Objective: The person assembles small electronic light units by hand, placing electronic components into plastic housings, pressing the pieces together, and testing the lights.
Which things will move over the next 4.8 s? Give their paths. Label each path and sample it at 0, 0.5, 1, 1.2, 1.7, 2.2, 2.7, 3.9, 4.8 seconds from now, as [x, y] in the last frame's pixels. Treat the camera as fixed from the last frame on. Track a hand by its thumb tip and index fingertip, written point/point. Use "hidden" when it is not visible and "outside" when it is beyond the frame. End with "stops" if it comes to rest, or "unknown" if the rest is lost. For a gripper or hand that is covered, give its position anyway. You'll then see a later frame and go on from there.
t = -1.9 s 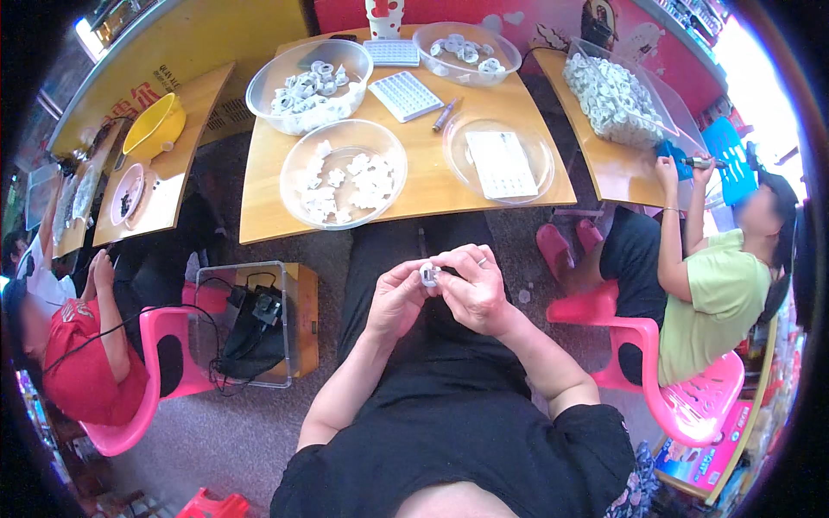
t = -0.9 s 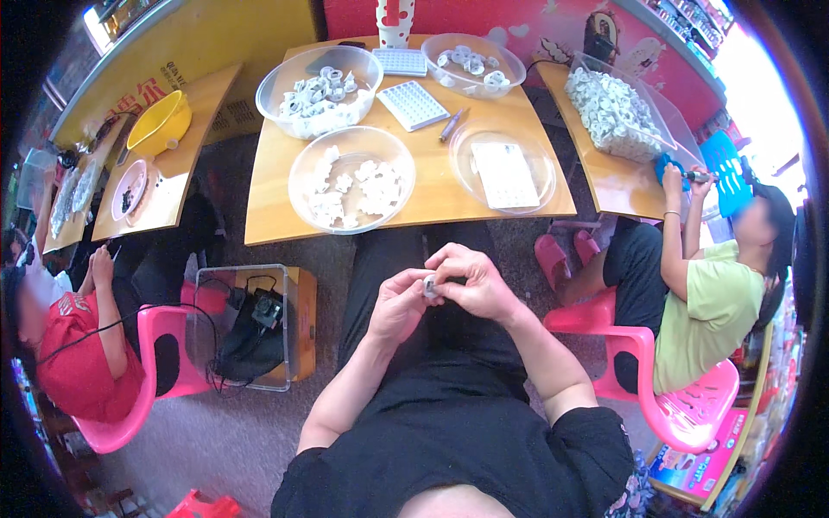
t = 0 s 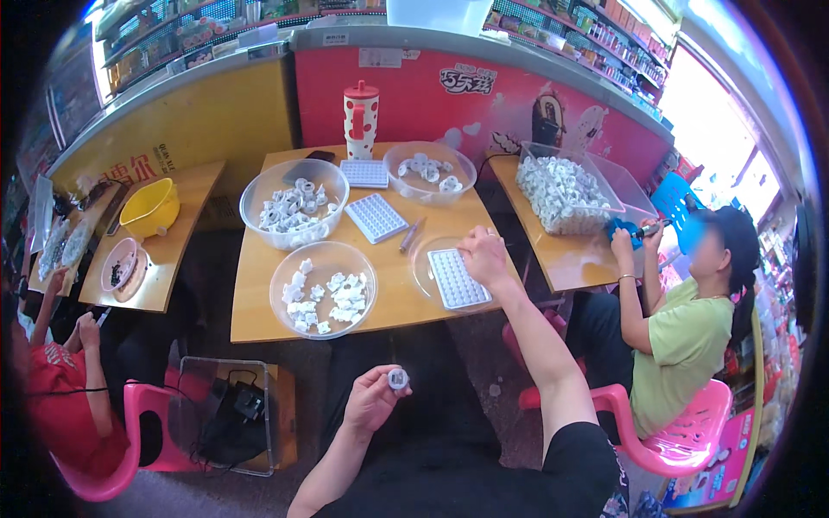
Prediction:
left hand: [384, 376]/[398, 368] [381, 372]/[397, 365] [385, 369]/[399, 361] [383, 372]/[397, 364] [383, 374]/[397, 366] [384, 374]/[396, 366] [385, 377]/[396, 368] [385, 371]/[402, 367] [368, 366]/[394, 368]
right hand: [465, 250]/[461, 249] [469, 247]/[465, 248] [472, 245]/[469, 246] [460, 268]/[458, 267] [408, 377]/[404, 371] [407, 376]/[407, 371] [405, 377]/[405, 374] [348, 288]/[345, 283] [384, 312]/[384, 306]

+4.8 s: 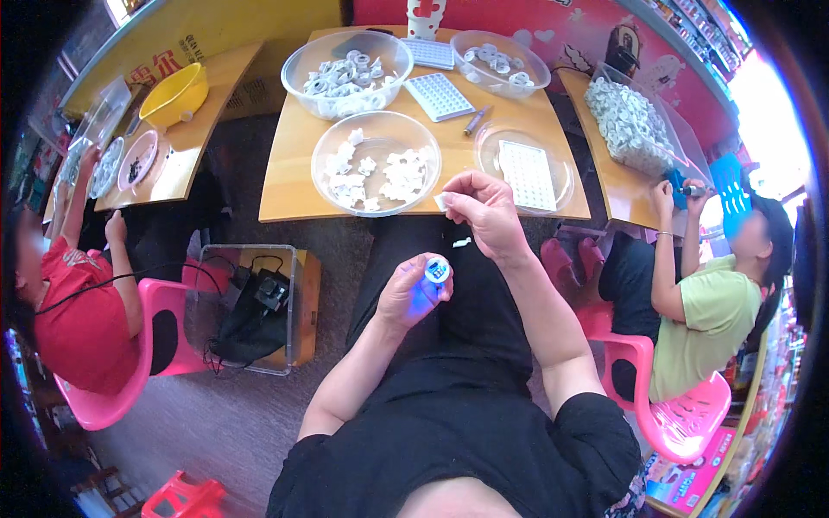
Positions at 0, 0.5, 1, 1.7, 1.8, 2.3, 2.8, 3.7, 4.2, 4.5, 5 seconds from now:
round white light housing: [437, 269] [427, 268] [435, 282] [436, 280] [440, 280] [454, 272] [450, 271] [449, 276] [451, 275] [488, 248] [480, 250]
small white plastic cover: [442, 201] [484, 258] [449, 283] [439, 282] [443, 279] [455, 272] [453, 271] hidden hidden hidden hidden
left hand: [417, 258]/[444, 264] [407, 253]/[434, 260] [418, 265]/[441, 274] [422, 262]/[441, 271] [428, 260]/[443, 269] [449, 272]/[457, 255] [443, 271]/[454, 257] [445, 278]/[454, 262] [449, 282]/[457, 263] [422, 274]/[424, 252] [445, 276]/[439, 263]
right hand: [446, 197]/[446, 190] [490, 254]/[487, 250] [456, 293]/[453, 287] [451, 288]/[442, 283] [445, 291]/[443, 290] [455, 283]/[458, 279] [459, 277]/[459, 266] [455, 273]/[456, 271] [456, 274]/[458, 273] [496, 247]/[498, 245] [487, 251]/[489, 249]

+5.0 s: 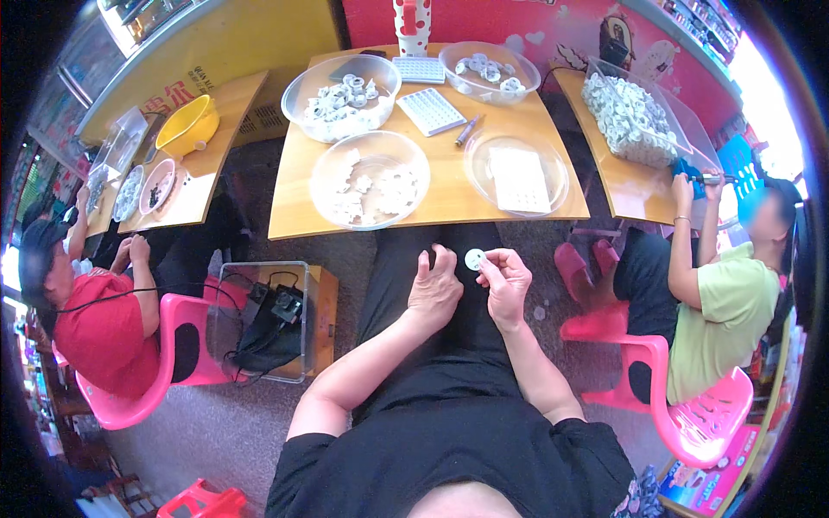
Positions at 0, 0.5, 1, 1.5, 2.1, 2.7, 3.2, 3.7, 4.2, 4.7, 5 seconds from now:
round white light housing: [475, 259] [476, 263] [481, 261] [482, 259] [478, 261] [476, 264] [470, 264] [469, 268] [468, 273] [499, 67] hidden
left hand: [447, 287]/[441, 274] [442, 321]/[438, 308] [366, 209]/[357, 190] [351, 172]/[353, 155] outside [431, 374]/[451, 350] [414, 323]/[397, 274] [416, 309]/[397, 262] [413, 304]/[398, 260] [414, 308]/[398, 267] [406, 309]/[388, 270]
right hand: [483, 259]/[484, 257] [484, 261]/[485, 259] [489, 260]/[490, 259] [489, 260]/[490, 260] [487, 263]/[487, 261] [485, 265]/[486, 265] [478, 264]/[479, 265] [476, 268]/[477, 269] [476, 269]/[476, 266] [515, 70]/[514, 66] [522, 152]/[530, 144]

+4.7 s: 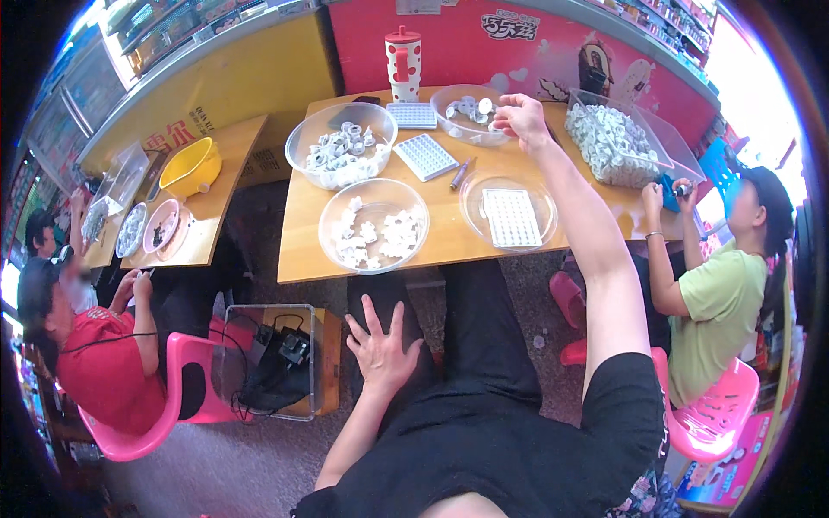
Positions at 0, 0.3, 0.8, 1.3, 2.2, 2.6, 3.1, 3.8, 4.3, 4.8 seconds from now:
white button battery tray: [512, 218] [512, 218] [510, 212] [521, 192] [509, 206] stops
left hand: [417, 343]/[400, 304] [410, 343]/[391, 307] [416, 341]/[399, 304] [413, 340]/[397, 304] [360, 333]/[349, 315] [283, 243]/[274, 232] [289, 243]/[282, 233] stops
right hand: [499, 108]/[498, 104] [510, 187]/[517, 179] [536, 217]/[529, 207] [547, 195]/[544, 188] [566, 208]/[565, 205] stops

